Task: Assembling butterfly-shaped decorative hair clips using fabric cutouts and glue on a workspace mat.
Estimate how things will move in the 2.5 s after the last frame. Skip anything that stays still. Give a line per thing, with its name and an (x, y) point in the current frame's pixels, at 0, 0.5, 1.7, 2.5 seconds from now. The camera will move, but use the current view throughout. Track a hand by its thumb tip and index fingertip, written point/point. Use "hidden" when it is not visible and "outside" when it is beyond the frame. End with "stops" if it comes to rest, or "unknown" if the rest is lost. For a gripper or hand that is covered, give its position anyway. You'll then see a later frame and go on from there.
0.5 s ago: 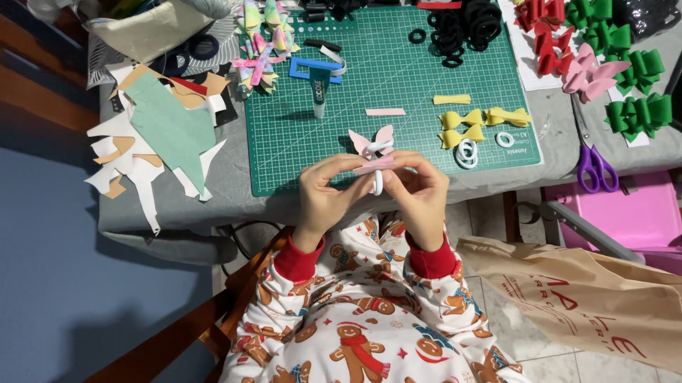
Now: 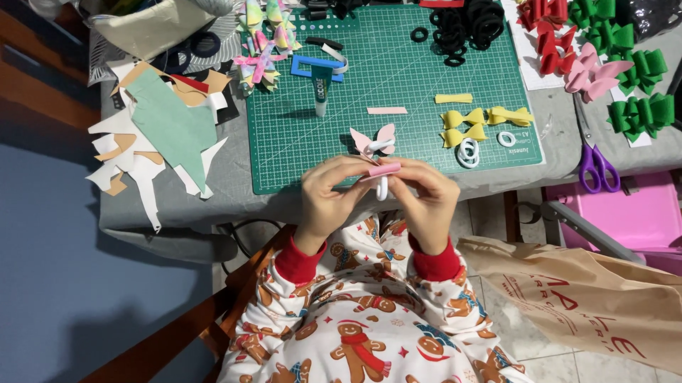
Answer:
pink fabric butterfly with white hair tie: (383, 172) (381, 167) (401, 226) (407, 243)
left hand: (378, 178)/(374, 166) (375, 173)/(371, 160) (390, 216)/(385, 210) (394, 246)/(403, 239)
right hand: (389, 178)/(390, 170) (389, 177)/(390, 166) (403, 220)/(408, 215) (434, 235)/(425, 233)

